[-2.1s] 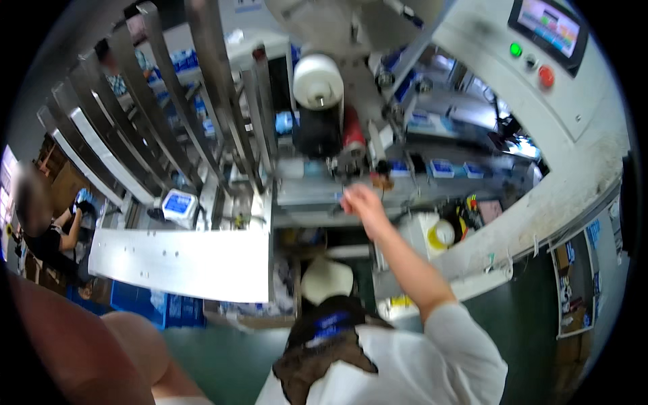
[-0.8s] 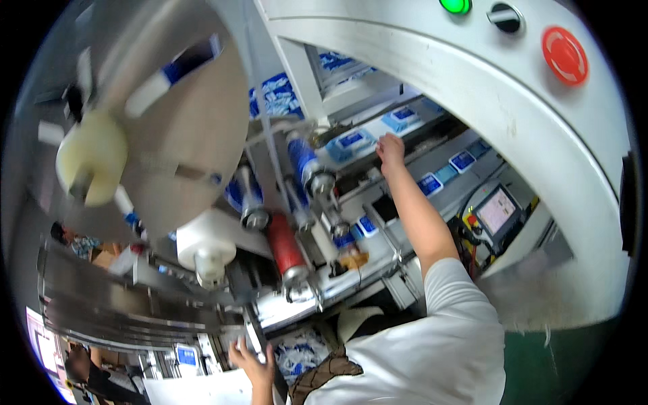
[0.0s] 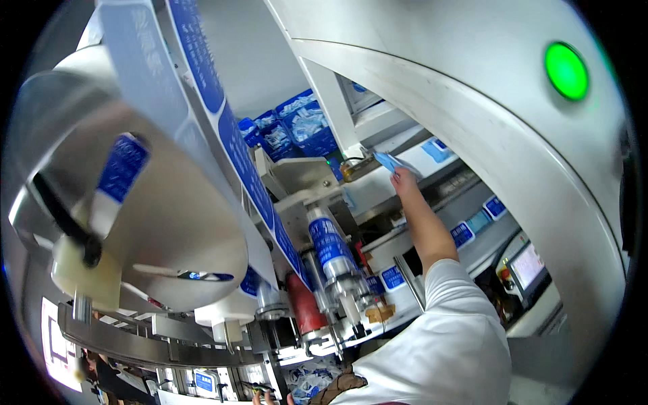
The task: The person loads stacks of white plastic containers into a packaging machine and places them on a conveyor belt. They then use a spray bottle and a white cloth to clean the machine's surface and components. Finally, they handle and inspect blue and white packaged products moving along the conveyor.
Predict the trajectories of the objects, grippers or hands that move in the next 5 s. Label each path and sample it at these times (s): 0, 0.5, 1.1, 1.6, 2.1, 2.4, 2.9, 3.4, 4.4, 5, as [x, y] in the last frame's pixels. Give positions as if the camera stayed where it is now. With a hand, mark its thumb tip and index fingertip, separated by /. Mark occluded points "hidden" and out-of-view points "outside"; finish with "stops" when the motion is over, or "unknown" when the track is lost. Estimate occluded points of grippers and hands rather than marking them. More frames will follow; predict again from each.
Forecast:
blue wet-wipe pack with flip lid: [393, 165] [427, 312] [336, 391] outside outside outside [425, 290] [398, 166] hidden hidden
blue wet-wipe pack with flip lid: hidden hidden hidden hidden hidden hidden hidden [364, 188] [413, 147] [402, 364]
left hand: [293, 392]/[270, 387] [356, 373]/[359, 358] [288, 392]/[303, 383] outside outside outside/[271, 402] [351, 372]/[353, 364] [338, 363]/[336, 361] [344, 361]/[344, 358] [352, 367]/[362, 356]
right hand: [397, 167]/[397, 167] [379, 359]/[385, 360] outside outside outside outside [428, 306]/[434, 289] [392, 171]/[407, 167] [419, 153]/[418, 154] [370, 395]/[374, 392]

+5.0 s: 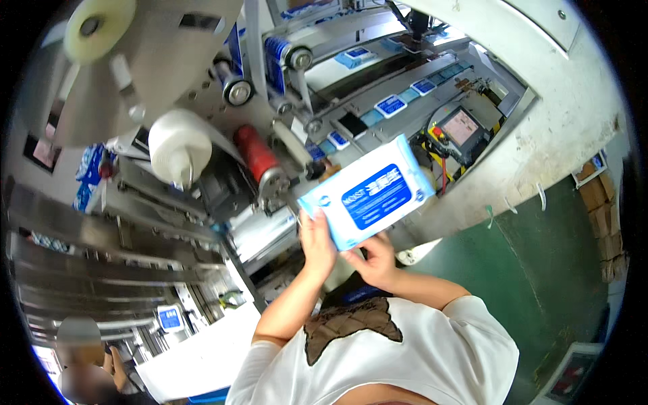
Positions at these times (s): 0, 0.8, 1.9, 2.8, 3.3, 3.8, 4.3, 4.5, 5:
blue wet-wipe pack with flip lid: [368, 193] [327, 336] [309, 283] [358, 56] [338, 64] hidden hidden hidden hidden
U-shaped metal clip: [185, 175] [185, 175] [185, 175] [185, 175] [185, 175] [188, 168] [254, 336] [247, 338] hidden
left hand: [318, 210]/[323, 199] [266, 311]/[280, 290] [249, 294]/[258, 275] [294, 288]/[299, 291] [290, 289]/[288, 290] [204, 183]/[197, 183] [266, 343]/[258, 344] [269, 359]/[256, 356] [237, 178]/[232, 158]
right hand: [346, 248]/[349, 242] [326, 284]/[344, 285] [357, 349]/[343, 317] [354, 62]/[370, 61] [317, 78]/[319, 82] [309, 152]/[310, 151] [255, 145]/[252, 135] [241, 146]/[237, 123] [248, 157]/[243, 144]

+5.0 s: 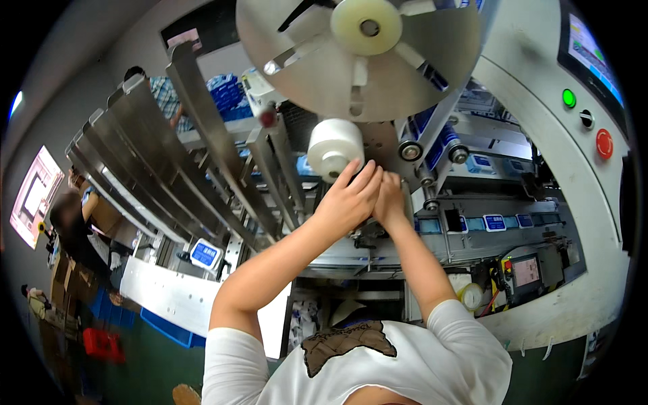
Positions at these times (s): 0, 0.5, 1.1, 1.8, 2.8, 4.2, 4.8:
white roll of label backing paper: [335, 149] [335, 149] [329, 149] [339, 156] [287, 401] hidden hidden
U-shaped metal clip: hidden hidden hidden hidden [278, 311] [243, 319] [241, 315]
left hand: [362, 203]/[368, 187] [364, 190]/[361, 187] [386, 151]/[376, 140] [346, 172]/[330, 127] outside/[293, 400] [259, 339]/[246, 336] [238, 327]/[242, 319]
right hand: [369, 192]/[372, 180] [365, 197]/[369, 186] [368, 193]/[369, 192] [371, 173]/[375, 174] [351, 124]/[355, 122] [346, 161]/[344, 154] [288, 290]/[275, 273]

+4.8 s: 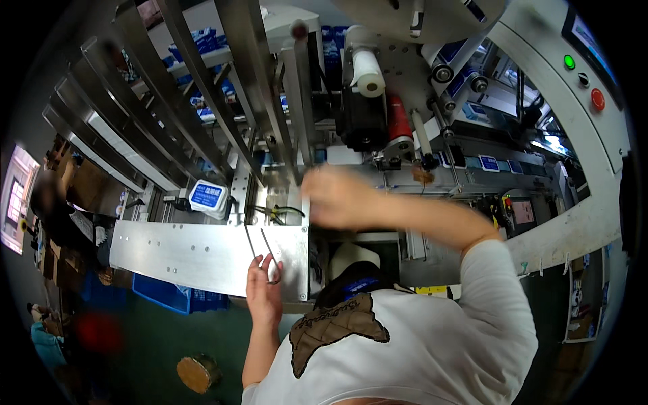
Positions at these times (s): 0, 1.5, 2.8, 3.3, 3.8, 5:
U-shaped metal clip: [263, 254] [371, 84] hidden hidden hidden hidden
left hand: [260, 270]/[262, 260] [299, 260]/[296, 257] unknown
right hand: [323, 213]/[307, 195] [369, 102]/[407, 87] [350, 210]/[350, 208] [345, 211]/[347, 207] [352, 203]/[355, 199] [215, 276]/[206, 259]

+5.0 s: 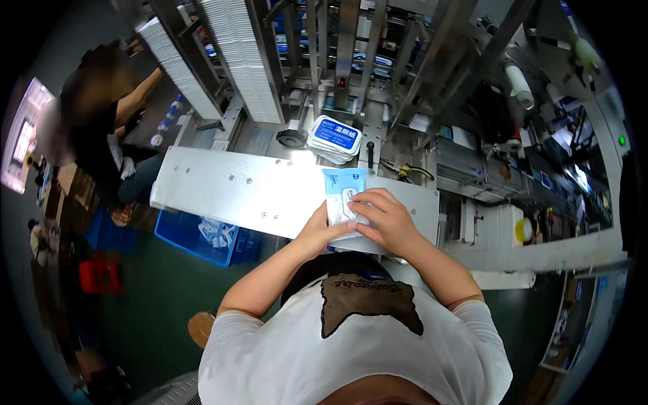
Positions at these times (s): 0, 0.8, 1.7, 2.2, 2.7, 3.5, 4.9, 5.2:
small blue and white wipe packet: [344, 196] [325, 219] [320, 224] [321, 217] [334, 218] [324, 222] [347, 223] [355, 231]
white wet wipe: hidden hidden hidden [331, 215] [397, 223] hidden [427, 230] [456, 255]
white wet wipe: hidden hidden hidden hidden hidden [326, 220] [399, 226] [453, 231]
left hand: [350, 221]/[350, 198] [305, 233]/[305, 204] [306, 227]/[305, 204] [316, 231]/[310, 198] [320, 236]/[320, 202] [321, 236]/[318, 199] [338, 239]/[336, 197] [355, 232]/[367, 204]
right hand: [358, 229]/[356, 208] [356, 205]/[353, 201] [340, 225]/[334, 224] [334, 226]/[334, 221] [378, 192]/[369, 195] [336, 224]/[335, 220] [425, 193]/[424, 193] [474, 222]/[473, 222]

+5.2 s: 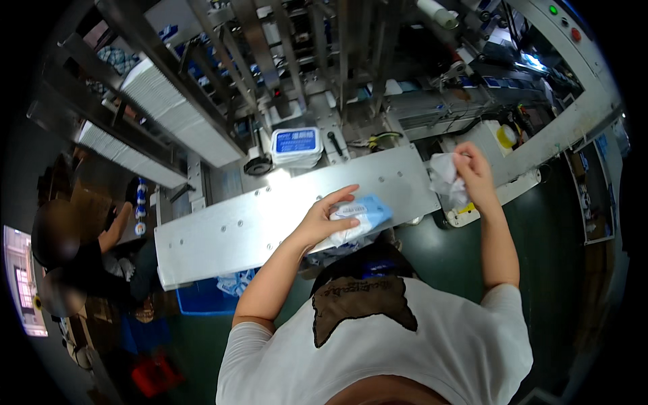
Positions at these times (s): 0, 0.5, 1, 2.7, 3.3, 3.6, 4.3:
small blue and white wipe packet: [356, 219] [369, 133] stops
white wet wipe: [458, 192] [440, 207] hidden [468, 204] hidden hidden [458, 154]
white wet wipe: [443, 172] [411, 189] [350, 218] [456, 195] [447, 191] [447, 187] [405, 165]
pliers with yellow and black handles: [377, 141] [377, 141] hidden [452, 179] [449, 166] [451, 161] [463, 156]
left hand: [357, 220]/[355, 189] [403, 189]/[395, 167] [343, 204]/[344, 198] [471, 185]/[460, 182] [444, 185]/[436, 182] [444, 182]/[439, 180] [392, 168]/[390, 157]
right hand: [458, 155]/[457, 155] [432, 174]/[430, 174] [386, 135]/[387, 133] [460, 188]/[457, 185] [457, 171]/[457, 174] [455, 165]/[457, 164] [455, 141]/[451, 131]

